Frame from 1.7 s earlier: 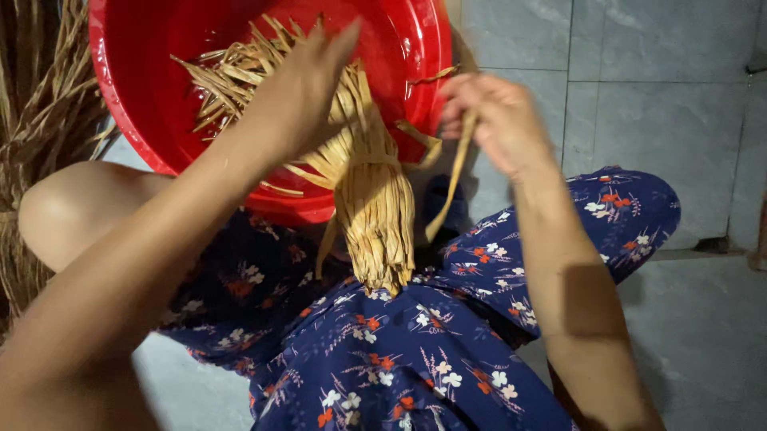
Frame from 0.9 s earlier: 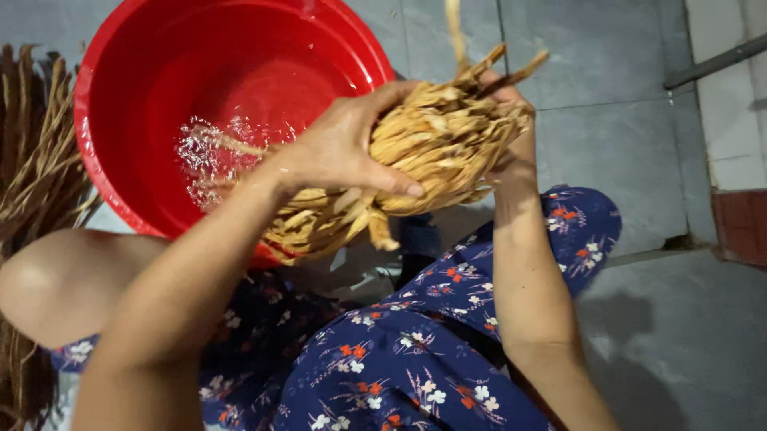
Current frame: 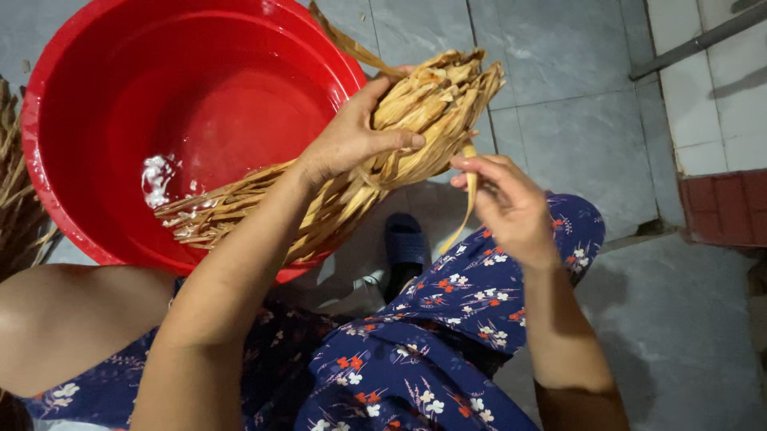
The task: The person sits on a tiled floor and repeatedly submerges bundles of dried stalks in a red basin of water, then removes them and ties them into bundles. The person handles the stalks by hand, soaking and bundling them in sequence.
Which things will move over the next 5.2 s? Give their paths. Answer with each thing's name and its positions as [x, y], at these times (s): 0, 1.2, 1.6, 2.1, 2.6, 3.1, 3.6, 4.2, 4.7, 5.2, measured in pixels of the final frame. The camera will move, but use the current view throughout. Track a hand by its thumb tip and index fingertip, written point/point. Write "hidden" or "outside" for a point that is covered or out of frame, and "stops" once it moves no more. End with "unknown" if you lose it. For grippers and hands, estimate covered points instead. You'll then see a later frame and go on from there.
short bundle of pale dried stalks: [354, 174] [360, 182] [350, 182] [348, 180] [335, 188] [336, 189] [331, 189] [334, 178] [322, 182] [325, 189]
single dried stalk strip: [470, 162] [452, 155] [440, 159] [460, 163] [452, 143] [442, 154] [439, 161] [435, 152] [429, 167] [436, 138]
left hand: [417, 141]/[410, 73] [404, 150]/[415, 82] [417, 136]/[411, 73] [437, 139]/[419, 83] [453, 167]/[445, 127] [446, 153]/[441, 145] [430, 144]/[431, 139] [433, 123]/[443, 124] [424, 133]/[421, 135] [444, 187]/[438, 160]
right hand: [469, 195]/[465, 160] [442, 140]/[451, 139] [425, 149]/[442, 141] [451, 153]/[458, 141] [442, 117]/[446, 110] [447, 120]/[437, 103] [439, 123]/[434, 125] [437, 200]/[428, 192] [421, 155]/[439, 138] [434, 133]/[438, 124]

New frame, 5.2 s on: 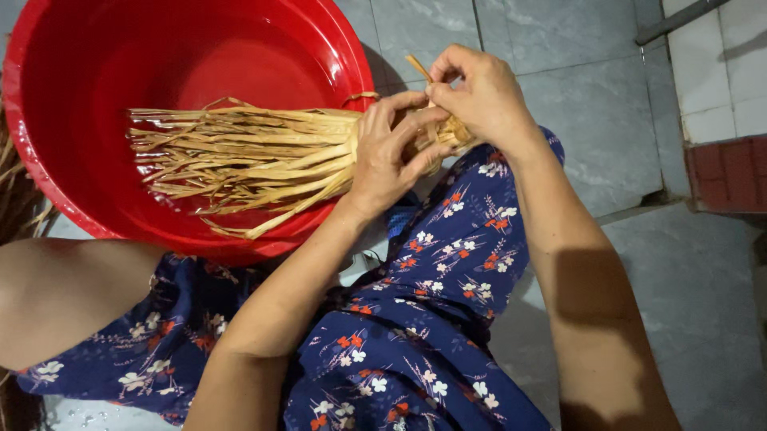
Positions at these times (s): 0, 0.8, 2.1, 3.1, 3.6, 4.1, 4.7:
single dried stalk strip: [434, 93] [434, 103] [437, 142] [444, 111] [450, 106] [448, 89] [447, 79]
left hand: [442, 148]/[436, 117] [432, 122]/[424, 124] [432, 117]/[435, 97] [437, 115]/[442, 77] [437, 133]/[431, 81] [436, 117]/[422, 68] [441, 98]/[421, 67]
right hand: [431, 89]/[435, 79] [424, 66]/[430, 65] [403, 93]/[404, 84] [442, 140]/[443, 126] [458, 120]/[465, 112] [460, 97]/[465, 91] [461, 86]/[468, 83]

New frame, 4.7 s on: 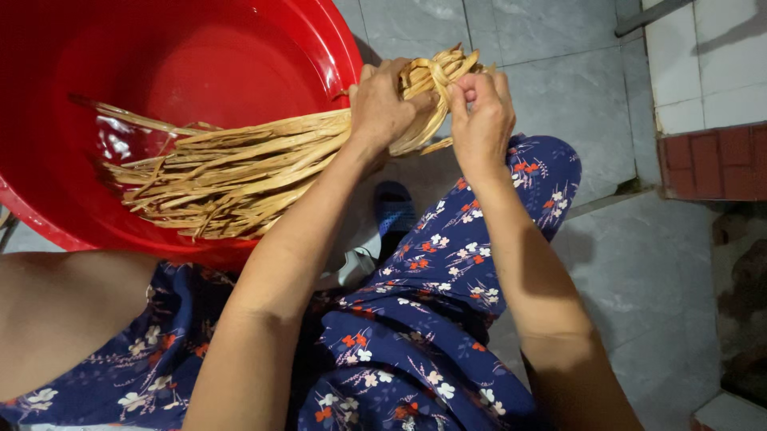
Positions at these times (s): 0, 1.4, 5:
short bundle of pale dried stalks: [302, 146] [307, 143] outside
single dried stalk strip: [440, 81] [427, 63] hidden
left hand: [433, 99]/[411, 66] [418, 90]/[399, 53] [112, 36]/outside
right hand: [453, 88]/[461, 85] [439, 78]/[441, 78] outside

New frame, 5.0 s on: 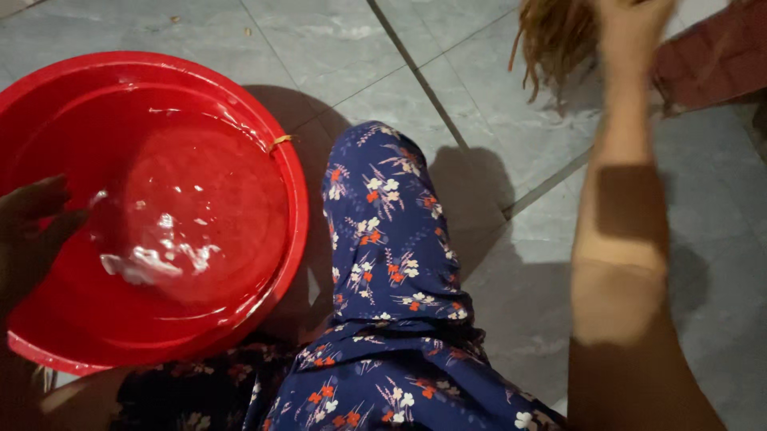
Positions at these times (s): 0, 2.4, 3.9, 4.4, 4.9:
short bundle of pale dried stalks: [561, 30] [366, 141] stops
red plastic basin: [138, 213] [138, 213] [138, 213] [108, 258] [59, 292]
right hand: outside [380, 78]/[389, 63] [161, 137]/[143, 128] [36, 134]/[3, 117] outside

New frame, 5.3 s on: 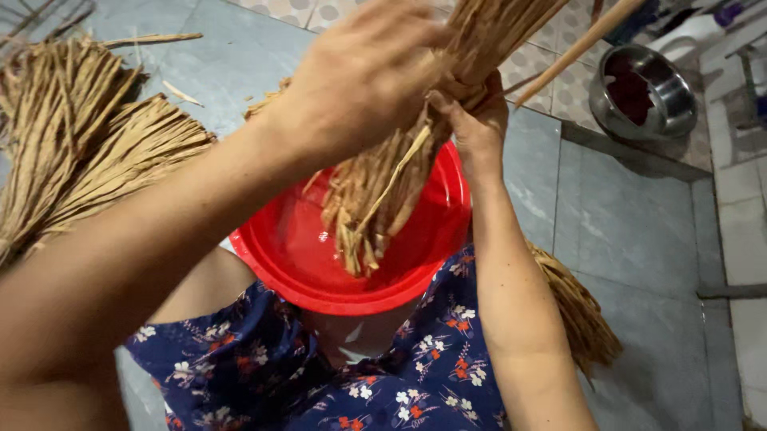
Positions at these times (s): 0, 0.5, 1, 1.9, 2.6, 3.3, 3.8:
long bundle of brown dried stalks: [425, 114] [356, 112] [342, 112] [341, 120] [342, 128] [334, 131] [346, 134]
left hand: [415, 95]/[443, 56] [384, 64]/[381, 56] [379, 84]/[377, 79] [374, 121]/[376, 103] [381, 92]/[381, 83] [374, 89]/[376, 72] [384, 100]/[383, 85]
right hand: [433, 95]/[462, 61] [397, 128]/[408, 85] [380, 132]/[388, 113] [422, 94]/[417, 93] [446, 87]/[487, 51] [397, 106]/[388, 89] [435, 103]/[429, 80]

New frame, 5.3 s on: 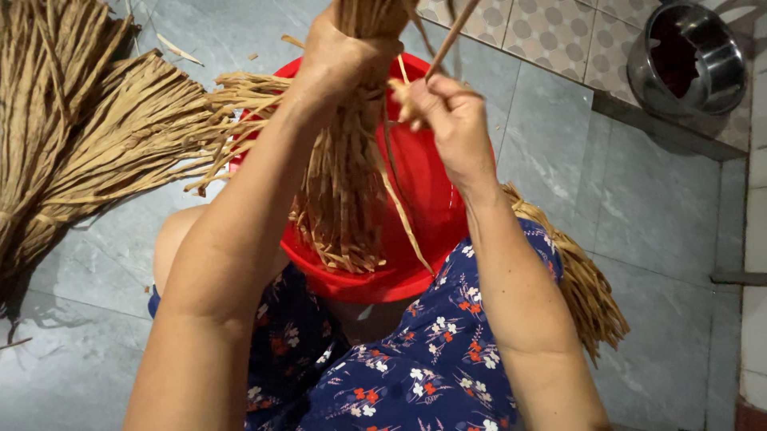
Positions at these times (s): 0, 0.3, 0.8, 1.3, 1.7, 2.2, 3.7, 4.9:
long bundle of brown dried stalks: [348, 102] [343, 106] [343, 107] [339, 108] [349, 112] [357, 114] stops
left hand: [391, 43]/[385, 21] [376, 46]/[369, 39] [384, 44]/[375, 35] [370, 40]/[362, 30] [381, 43]/[376, 37] [396, 52]/[381, 55] [399, 51]/[394, 32] [389, 85]/[387, 50]
right hand: [419, 89]/[404, 97] [405, 89]/[410, 87] [402, 107]/[402, 103] [425, 87]/[427, 83] [396, 110]/[386, 116] [397, 112]/[401, 77] [400, 108]/[401, 105] [384, 115]/[388, 109]

